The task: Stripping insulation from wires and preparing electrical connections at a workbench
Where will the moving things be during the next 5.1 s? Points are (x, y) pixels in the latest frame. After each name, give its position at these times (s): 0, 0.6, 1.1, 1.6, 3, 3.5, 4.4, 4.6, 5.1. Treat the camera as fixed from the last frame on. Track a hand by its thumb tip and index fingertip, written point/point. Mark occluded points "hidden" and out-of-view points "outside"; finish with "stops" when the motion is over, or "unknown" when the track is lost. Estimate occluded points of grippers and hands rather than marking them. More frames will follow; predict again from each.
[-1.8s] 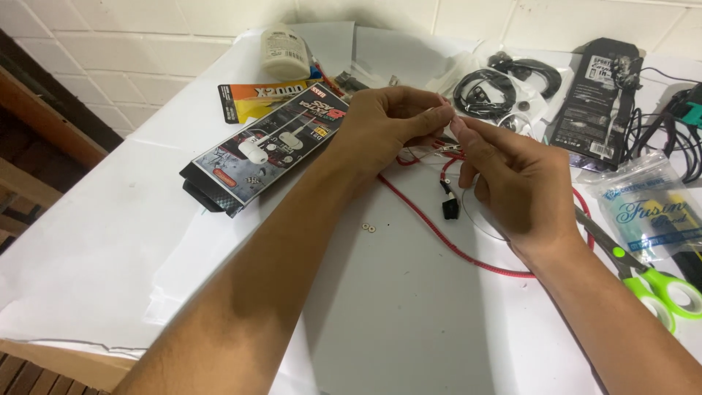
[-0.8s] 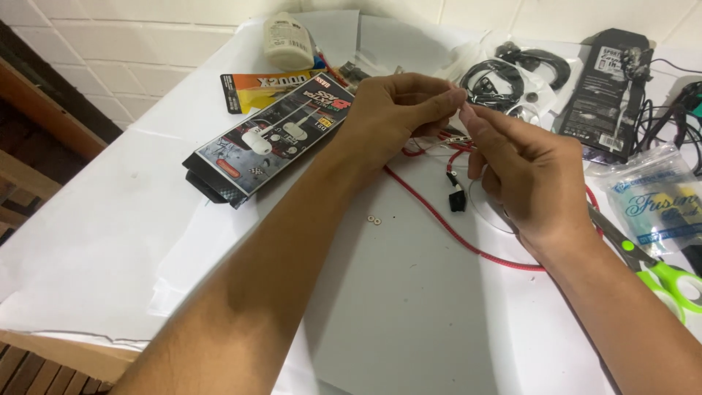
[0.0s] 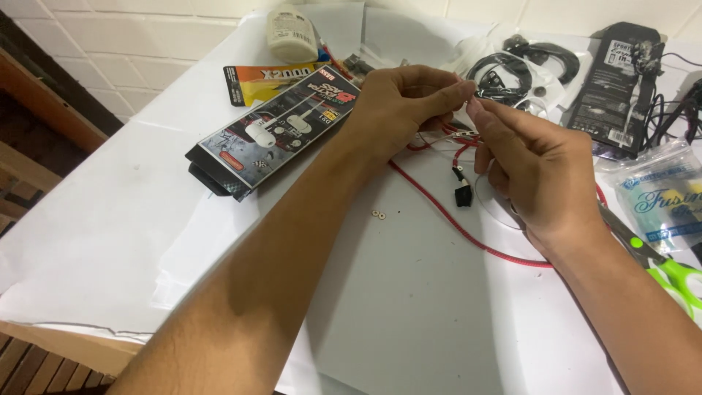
right hand: (479, 113)/(461, 111) (480, 114)/(461, 114) (480, 113)/(461, 108) (479, 113)/(461, 107) (480, 112)/(462, 112) (476, 112)/(459, 126) (478, 112)/(462, 139) (479, 108)/(476, 163) (484, 107)/(473, 168)

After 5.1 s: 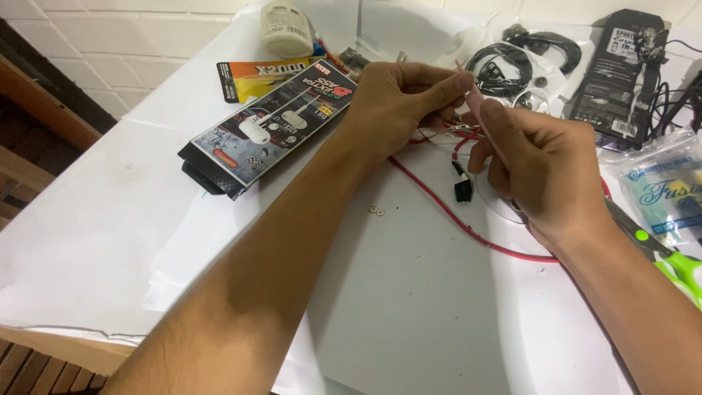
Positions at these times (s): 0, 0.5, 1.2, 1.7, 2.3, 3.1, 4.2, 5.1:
pink craft knife: (477, 106) (484, 112) (485, 113) (485, 113) (486, 113) stops
left hand: (471, 79)/(473, 85) (473, 80)/(479, 91) (471, 84)/(475, 79) (477, 80)/(479, 100) (478, 81)/(482, 105) (479, 80)/(480, 104) (480, 82)/(482, 107) (483, 79)/(486, 112)
right hand: (484, 98)/(473, 161) (493, 96)/(468, 142) (489, 96)/(467, 145) (492, 94)/(474, 160) (491, 92)/(476, 165) (493, 96)/(477, 162) (494, 99)/(476, 168) (498, 98)/(469, 143)

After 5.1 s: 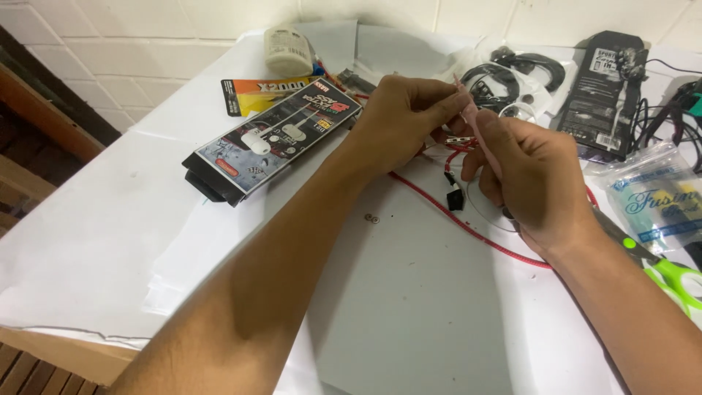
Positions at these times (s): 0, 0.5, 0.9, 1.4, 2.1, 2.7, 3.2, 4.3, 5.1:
left hand: (469, 93)/(473, 123) (468, 96)/(472, 125) (468, 99)/(477, 115) (468, 95)/(470, 111) (466, 96)/(468, 107) (468, 95)/(469, 112) stops
right hand: (483, 110)/(458, 153) (482, 110)/(462, 162) (487, 111)/(469, 173) (478, 111)/(464, 171) (477, 111)/(452, 148) (479, 113)/(456, 155) (480, 113)/(455, 152) (479, 113)/(467, 174) (481, 112)/(464, 173)

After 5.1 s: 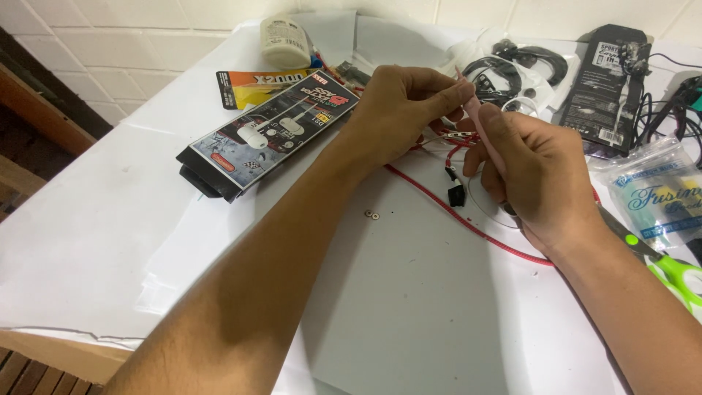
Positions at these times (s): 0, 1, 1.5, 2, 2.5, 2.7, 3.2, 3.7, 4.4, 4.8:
right hand: (486, 103)/(468, 166) (490, 103)/(463, 148) (491, 105)/(470, 152) (488, 105)/(460, 143) (487, 104)/(472, 164) stops

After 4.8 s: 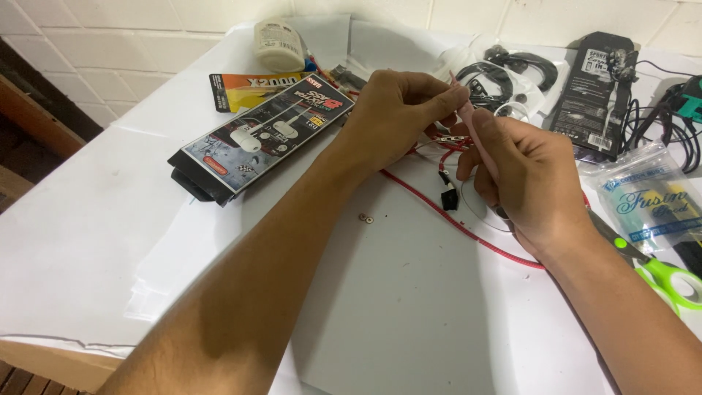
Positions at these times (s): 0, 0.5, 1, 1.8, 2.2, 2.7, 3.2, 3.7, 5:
right hand: (478, 109)/(466, 170) (477, 106)/(466, 170) (479, 108)/(465, 172) (478, 106)/(466, 173) (476, 106)/(463, 170) (477, 108)/(465, 170) (476, 108)/(459, 160) (475, 108)/(453, 153) (477, 109)/(466, 173)

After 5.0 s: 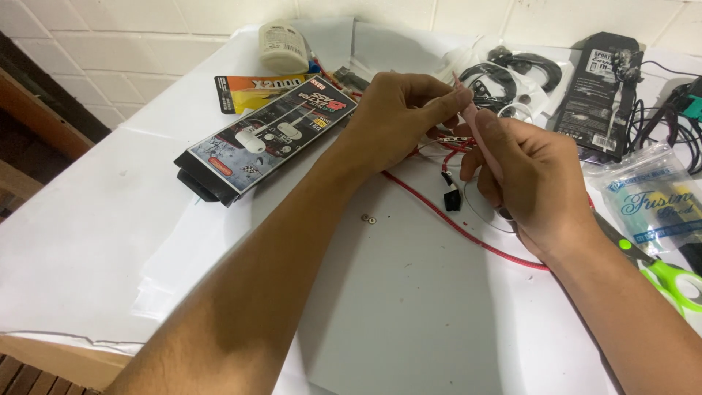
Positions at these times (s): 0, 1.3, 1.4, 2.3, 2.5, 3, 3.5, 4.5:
pink craft knife: (476, 127) (473, 123) (473, 122) (471, 123) (471, 119) (461, 119) (461, 115) (465, 109)
thin white earphone wire: hidden (447, 128) (455, 116) (452, 118) (438, 103) (429, 111) (434, 99) (437, 90)
left hand: (468, 90)/(469, 113) (452, 101)/(466, 103) (451, 104)/(466, 105) (440, 115)/(464, 106) (444, 118)/(448, 100) (438, 124)/(444, 122) (438, 105)/(439, 121) (447, 96)/(444, 111)
right hand: (479, 110)/(468, 173) (480, 105)/(467, 171) (481, 109)/(464, 168) (480, 107)/(465, 174) (477, 101)/(465, 173) (469, 117)/(446, 148) (471, 112)/(458, 170) (472, 112)/(463, 171)

